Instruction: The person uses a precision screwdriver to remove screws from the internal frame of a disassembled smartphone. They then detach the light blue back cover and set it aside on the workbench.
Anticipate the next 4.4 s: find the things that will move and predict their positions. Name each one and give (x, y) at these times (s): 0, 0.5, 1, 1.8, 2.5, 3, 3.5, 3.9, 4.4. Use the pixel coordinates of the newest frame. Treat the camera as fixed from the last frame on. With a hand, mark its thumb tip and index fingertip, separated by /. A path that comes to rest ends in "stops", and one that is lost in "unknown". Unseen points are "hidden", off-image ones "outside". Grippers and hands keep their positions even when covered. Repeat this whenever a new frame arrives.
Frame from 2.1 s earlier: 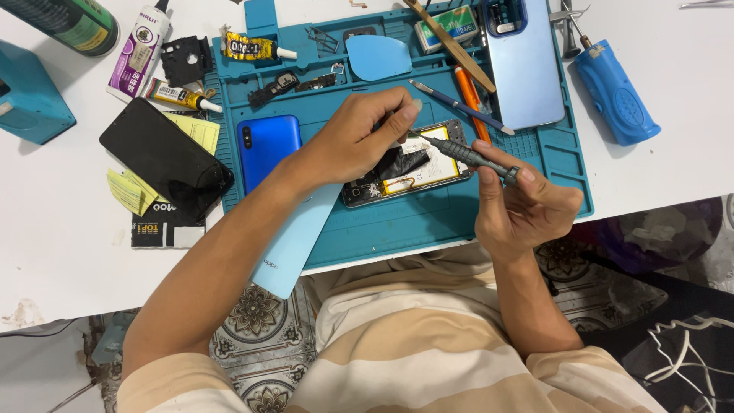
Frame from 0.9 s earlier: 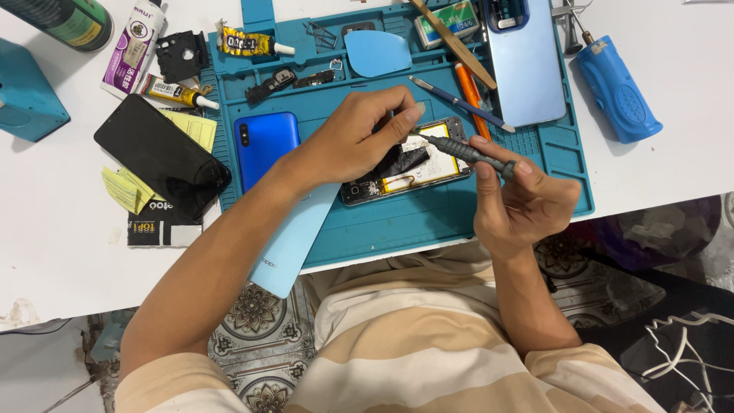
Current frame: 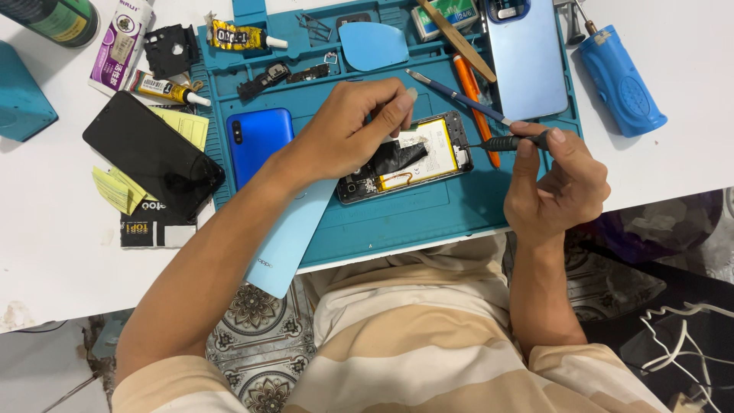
gray precision screwdriver: (508, 143) (507, 142) (500, 139) (499, 131) (499, 134) (502, 135) (503, 136) (505, 129) (504, 129)
light blue Oppo phone back cover: (290, 236) (290, 236) (290, 236) (290, 236) (287, 217) stops
left hand: (411, 101)/(395, 129) (429, 183)/(424, 153) (437, 229)/(462, 166) (438, 221)/(460, 164) (366, 77)/(364, 75) (371, 114)/(368, 100) (372, 107)/(366, 96) stops
right hand: (527, 135)/(555, 132) (520, 134)/(548, 131) (499, 141)/(532, 129) (490, 135)/(525, 113) (496, 140)/(525, 115) (503, 144)/(523, 118) (490, 139)/(528, 119) (492, 138)/(533, 107) (491, 139)/(531, 106)

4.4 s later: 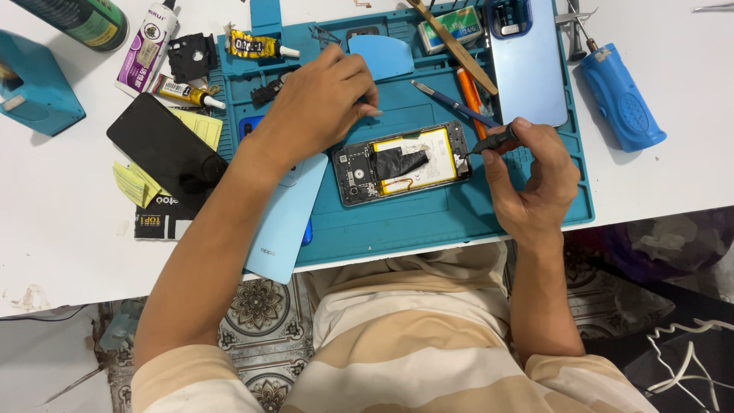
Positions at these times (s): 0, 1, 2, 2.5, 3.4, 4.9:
gray precision screwdriver: (494, 141) (441, 152) (443, 149) (439, 146) stops
left hand: (376, 116)/(365, 104) (399, 103)/(394, 121) stops
right hand: (483, 150)/(518, 120) (448, 164)/(482, 170) (447, 161)/(484, 167) (445, 163)/(479, 165) (447, 163)/(475, 165) (446, 161)/(472, 166)

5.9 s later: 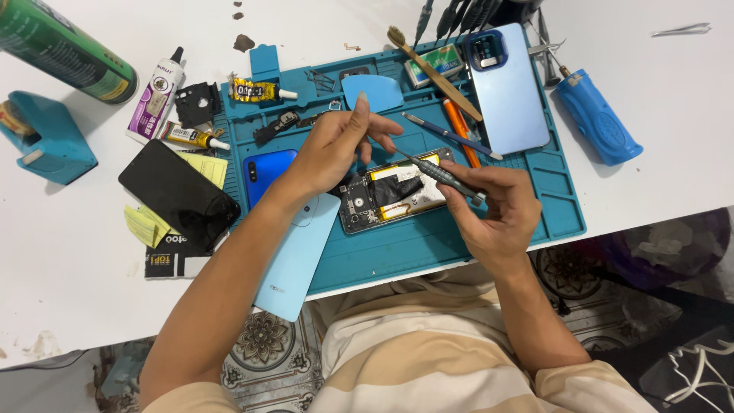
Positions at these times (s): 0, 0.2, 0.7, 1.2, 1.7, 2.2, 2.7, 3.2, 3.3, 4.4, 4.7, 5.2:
gray precision screwdriver: (440, 176) (479, 164) (522, 175) (497, 190) (493, 192) (482, 194) (477, 192) (486, 187) (485, 187) (484, 187) (495, 174) (464, 180)
left hand: (361, 100)/(398, 133) (364, 104)/(398, 137) (370, 107)/(399, 141) (371, 111)/(400, 143) unknown
right hand: (445, 188)/(475, 171) (483, 176)/(524, 168) (535, 176)/(545, 166) (507, 187)/(514, 166) (502, 191)/(511, 167) (488, 195)/(512, 172) (478, 199)/(497, 173) (494, 203)/(512, 175) (482, 195)/(506, 167) (479, 195)/(503, 172) (497, 174)/(529, 150) (475, 187)/(498, 178)

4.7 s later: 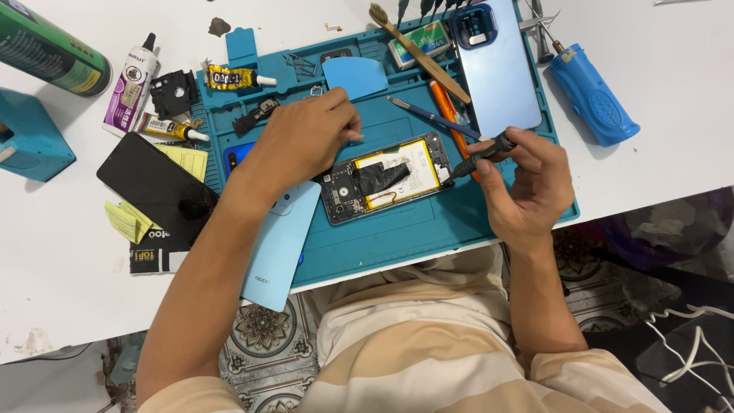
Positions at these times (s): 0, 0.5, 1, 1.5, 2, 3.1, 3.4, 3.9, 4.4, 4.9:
gray precision screwdriver: (477, 158) (445, 166) (422, 171) (424, 171) (426, 169) (425, 168) (468, 144) (444, 133) (442, 139) (435, 132)
left hand: (359, 133)/(350, 129) (370, 118)/(363, 126) (371, 125)/(374, 143) (375, 128)/(379, 142) (375, 128)/(379, 143) (378, 131)/(380, 144) (370, 116)/(390, 125) (364, 110)/(391, 133) (364, 110)/(390, 134) (357, 102)/(389, 128)
right hand: (480, 159)/(511, 132) (457, 173)/(478, 163) (436, 184)/(460, 181) (437, 184)/(461, 181) (442, 181)/(466, 180) (441, 179)/(466, 174) (480, 152)/(528, 144) (456, 128)/(471, 122) (455, 131)/(467, 122) (439, 141)/(445, 107)

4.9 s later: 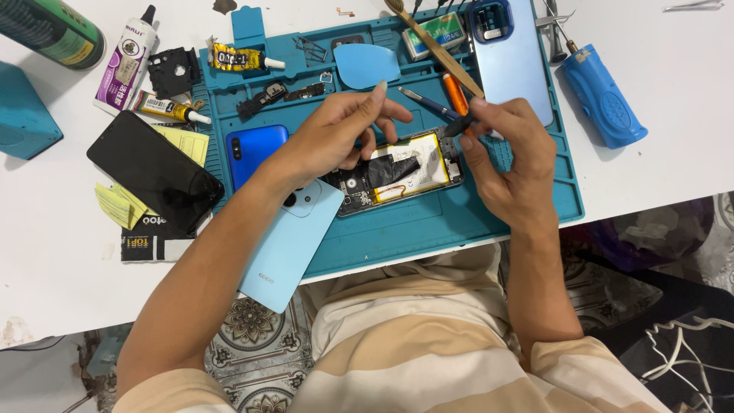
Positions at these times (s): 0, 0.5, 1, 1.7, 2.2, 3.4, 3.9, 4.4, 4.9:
gray precision screwdriver: (460, 125) (467, 125) (475, 126) (470, 129) (478, 127) (407, 216) (465, 185) (396, 243) (436, 197)
left hand: (381, 89)/(408, 119) (346, 57)/(365, 83) (367, 137)/(362, 125) (368, 133)/(360, 128) (389, 120)/(379, 122) (393, 130)/(382, 125) (393, 124)/(393, 129) (388, 113)/(386, 135) (387, 112)/(387, 130)
right hand: (461, 135)/(475, 99) (471, 143)/(490, 108) (475, 143)/(494, 107) (469, 147)/(487, 120) (476, 137)/(511, 112) (408, 230)/(410, 211) (458, 193)/(470, 176) (420, 217)/(429, 212) (425, 203)/(422, 187)

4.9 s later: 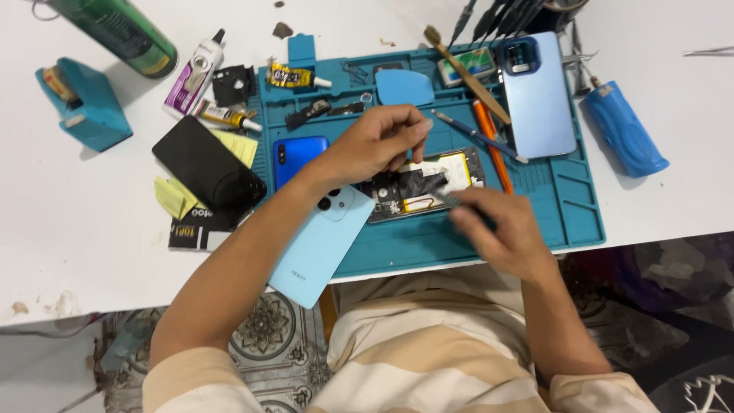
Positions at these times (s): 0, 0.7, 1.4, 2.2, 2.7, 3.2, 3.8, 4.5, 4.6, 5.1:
gray precision screwdriver: (464, 208) (473, 173) (471, 173) (510, 183) (540, 177) (508, 171) (500, 172) (508, 176) (499, 185) (485, 198)
left hand: (425, 128)/(422, 144) (427, 126)/(425, 145) (429, 130)/(429, 146) (408, 115)/(443, 124) (428, 136)/(416, 140) (429, 144)/(412, 148) (397, 102)/(393, 106) (420, 158)/(403, 136) (437, 191)/(422, 162) (436, 184)/(436, 177)
right hand: (454, 212)/(452, 197) (477, 180)/(480, 168) (476, 180)/(477, 167) (508, 181)/(520, 174) (538, 173)/(548, 162) (506, 167)/(519, 149) (497, 169)/(517, 146) (510, 178)/(543, 168) (504, 189)/(539, 187) (493, 205)/(524, 197)

